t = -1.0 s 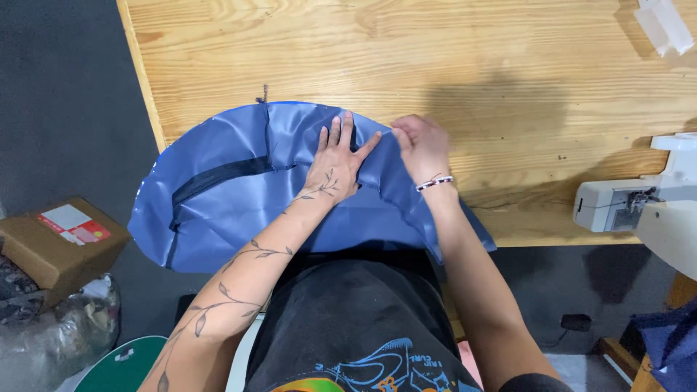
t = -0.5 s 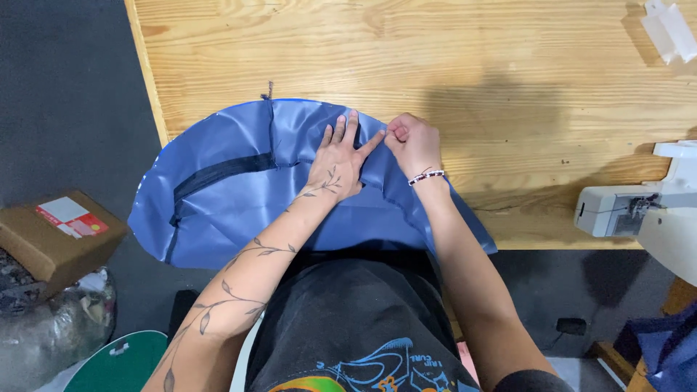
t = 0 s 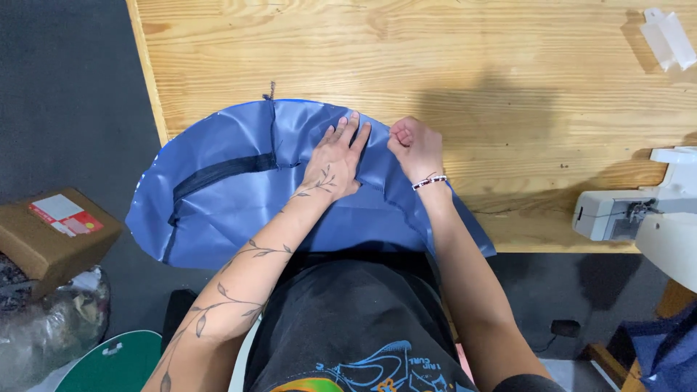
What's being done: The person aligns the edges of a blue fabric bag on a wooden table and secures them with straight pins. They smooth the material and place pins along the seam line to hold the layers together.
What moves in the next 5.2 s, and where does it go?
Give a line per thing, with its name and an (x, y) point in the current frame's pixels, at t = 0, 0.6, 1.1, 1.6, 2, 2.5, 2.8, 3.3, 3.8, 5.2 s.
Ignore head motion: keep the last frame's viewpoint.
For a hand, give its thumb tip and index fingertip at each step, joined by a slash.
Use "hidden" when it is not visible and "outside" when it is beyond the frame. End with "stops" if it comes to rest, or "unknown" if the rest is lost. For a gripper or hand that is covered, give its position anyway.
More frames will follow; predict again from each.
blue fabric bag: (302, 185) (300, 186) (299, 186) (288, 188) (290, 192) (263, 203) (244, 202) (265, 203) (290, 208) (289, 200)
straight pin: hidden hidden (377, 136) (376, 127) (375, 124) (356, 129) (345, 131) (327, 136) stops
left hand: (357, 185)/(368, 125) (358, 187)/(368, 128) (360, 187)/(369, 131) (358, 189)/(365, 133) (355, 190)/(365, 135) (333, 192)/(344, 134) (300, 193)/(312, 135) (313, 199)/(316, 144) (352, 212)/(365, 165) (359, 214)/(373, 165)
right hand: (390, 140)/(391, 136) (389, 133)/(390, 133) (381, 131)/(382, 130) (381, 134)/(385, 125) (373, 128)/(383, 118) (293, 35)/(292, 16) outside (419, 72)/(424, 66) (459, 120)/(458, 119) (386, 160)/(387, 159)

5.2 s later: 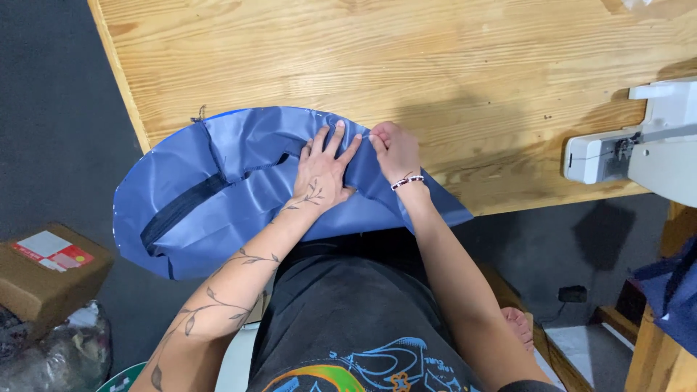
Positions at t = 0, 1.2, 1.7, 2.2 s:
blue fabric bag: (278, 187) (279, 187) (287, 191) (300, 200)
left hand: (351, 191)/(357, 139) (353, 196)/(358, 136) (363, 211)/(361, 150) (372, 166)/(375, 148)
right hand: (370, 136)/(371, 135) (363, 135)/(382, 122) (407, 176)/(424, 166) (408, 183)/(417, 173)

